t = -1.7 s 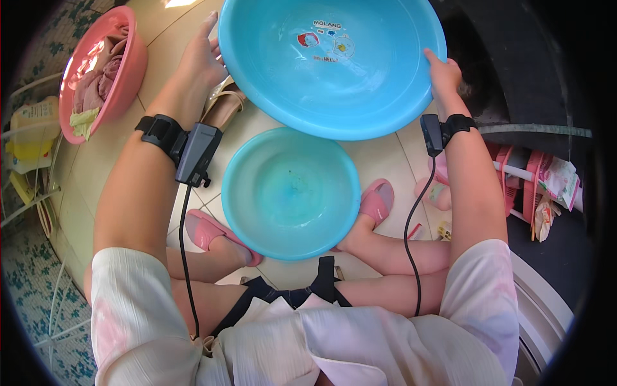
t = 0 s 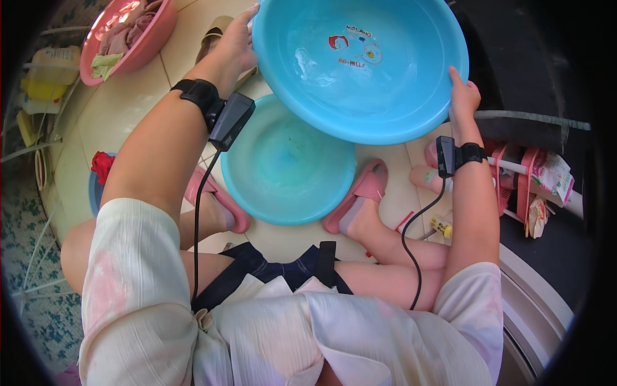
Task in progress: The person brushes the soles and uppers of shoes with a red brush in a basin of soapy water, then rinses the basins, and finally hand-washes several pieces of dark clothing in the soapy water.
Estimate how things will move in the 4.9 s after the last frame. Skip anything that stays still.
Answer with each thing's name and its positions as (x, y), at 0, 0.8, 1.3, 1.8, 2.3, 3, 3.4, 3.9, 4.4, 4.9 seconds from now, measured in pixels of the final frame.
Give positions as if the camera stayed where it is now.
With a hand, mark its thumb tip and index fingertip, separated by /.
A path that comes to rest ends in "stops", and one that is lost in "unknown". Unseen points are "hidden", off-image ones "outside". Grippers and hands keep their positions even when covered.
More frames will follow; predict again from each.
turquoise plastic basin: (288, 160) (288, 160) (288, 171) (278, 170) (272, 183) (267, 175) (286, 187) (287, 175) (247, 153) (292, 130)
left hand: (256, 6)/(268, 22) outside (32, 104)/(66, 77) (21, 125)/(45, 113) (58, 153)/(95, 141) (67, 144)/(109, 136) (44, 136)/(80, 124) (30, 133)/(57, 120) (40, 130)/(66, 107) (38, 128)/(65, 104)
right hand: (451, 68)/(452, 76) (416, 130)/(413, 137) (346, 158)/(353, 154) (341, 155)/(338, 149) (334, 165)/(330, 155) (330, 163)/(326, 154) (346, 167)/(341, 159) (350, 155)/(341, 145) (335, 120)/(331, 107) (405, 119)/(397, 104)

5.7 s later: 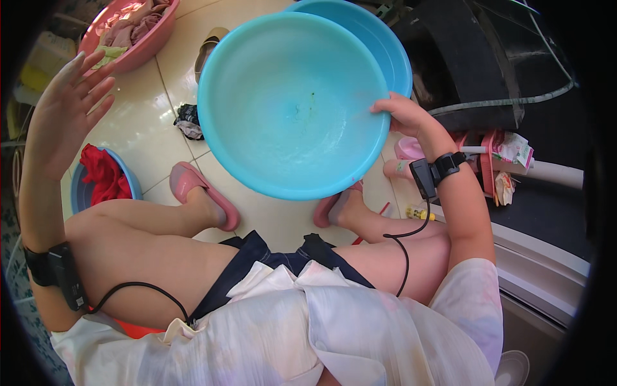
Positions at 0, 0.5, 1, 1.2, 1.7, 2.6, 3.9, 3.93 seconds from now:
turquoise plastic basin: (294, 105) (280, 116) (310, 109) (348, 49) (537, 44) (524, 41) (256, 144) (256, 144)
right hand: (374, 110)/(365, 103) (362, 117)/(355, 111) (393, 118)/(382, 115) (415, 94)/(406, 90) (545, 73)/(544, 76) (546, 78)/(549, 84) (316, 111)/(325, 118) (324, 110)/(333, 118)

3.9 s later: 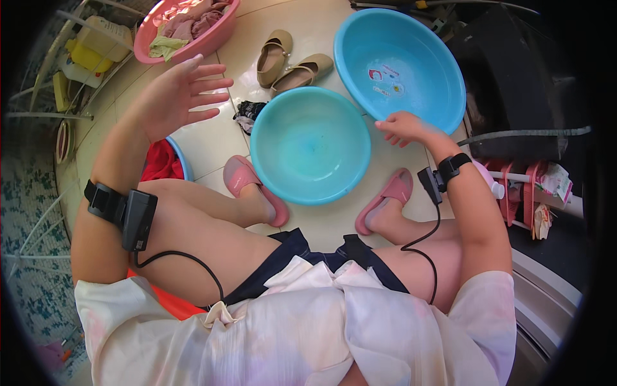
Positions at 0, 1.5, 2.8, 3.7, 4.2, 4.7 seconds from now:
large blue basin with cartoon print: (399, 74) (397, 63) (393, 64) (392, 61) (394, 59) (391, 70)
left hand: (200, 57)/(223, 71) (326, 9)/(318, 24) (314, 28)/(304, 41) (310, 21)/(307, 24) (310, 20)/(307, 24) (330, 27)/(323, 37)
right hand: (377, 122)/(385, 130) (480, 70)/(472, 73) (485, 57)/(479, 61) (489, 49)/(483, 54) (492, 43)/(486, 48) (483, 66)/(476, 70)

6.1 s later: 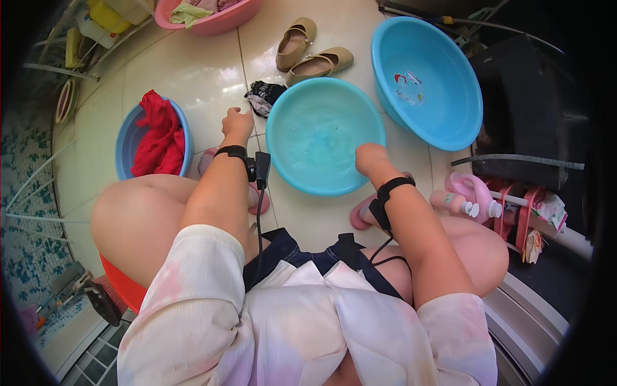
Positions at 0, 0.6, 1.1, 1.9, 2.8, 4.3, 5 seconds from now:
pale lilac underwear: (258, 105) (287, 109) (315, 113) (329, 142) (332, 118) (323, 131) (324, 133)
black plaid underwear: (267, 94) (257, 82) (339, 121) (323, 149) stops
left hand: (250, 113)/(235, 110) (261, 82)/(249, 70) (311, 93)/(311, 99) (313, 149)/(314, 133) (322, 122)/(312, 113) (314, 111)/(318, 113) (321, 125)/(320, 116)
right hand: (362, 161)/(363, 163) (361, 167)/(366, 166) (356, 110)/(345, 119) (341, 136)/(341, 139) (349, 116)/(353, 113) (321, 118)/(326, 119) (322, 140)/(328, 144)

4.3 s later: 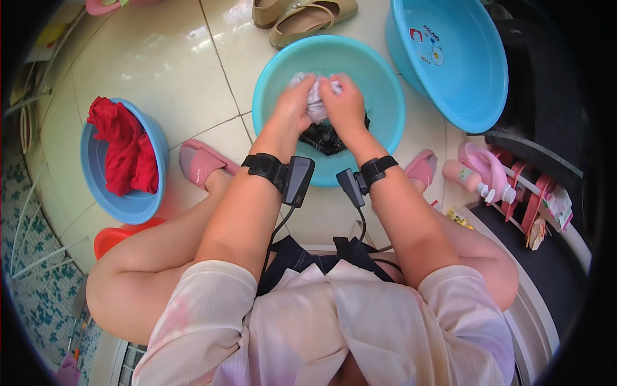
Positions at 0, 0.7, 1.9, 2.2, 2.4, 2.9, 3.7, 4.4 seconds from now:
pale lilac underwear: (316, 96) (317, 96) (309, 97) (306, 94) (296, 91) (296, 99) (323, 76) (310, 82)
left hand: (302, 74)/(308, 75) (313, 89)/(309, 76) (277, 75)/(287, 79) (285, 76)/(307, 85) (292, 78)/(306, 78) (285, 82)/(302, 85) (294, 55)/(325, 61) (283, 76)/(293, 76)
right hand: (314, 85)/(320, 84) (315, 104)/(322, 106) (332, 92)/(341, 87) (304, 84)/(312, 82) (285, 92)/(297, 89) (289, 95)/(301, 93) (341, 86)/(323, 111) (325, 84)/(337, 67)

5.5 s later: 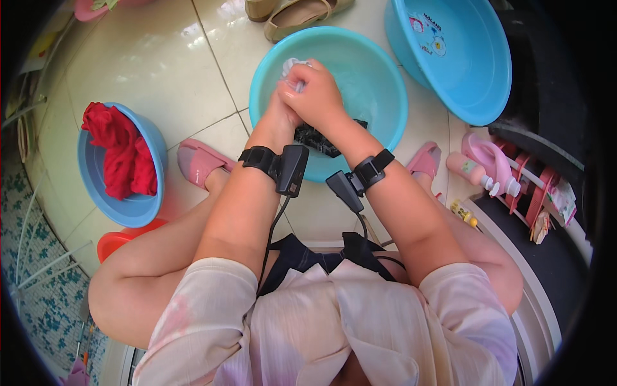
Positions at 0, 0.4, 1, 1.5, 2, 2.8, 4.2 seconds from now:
pale lilac underwear: (294, 71) (312, 64) (352, 92) (334, 83) (327, 81) (337, 87) (339, 81)
black plaid underwear: (321, 138) (325, 129) (341, 130) stops
left hand: (296, 70)/(314, 71) (297, 48)/(318, 50) (339, 73)/(351, 75) (311, 68)/(314, 74) (301, 64)/(312, 66) (308, 63)/(315, 68) (314, 70)/(311, 70)
right hand: (287, 84)/(296, 77) (329, 93)/(339, 79) (371, 75)/(360, 76) (340, 82)/(351, 65) (344, 68)/(355, 62) (347, 73)/(357, 66) (359, 91)/(367, 83)

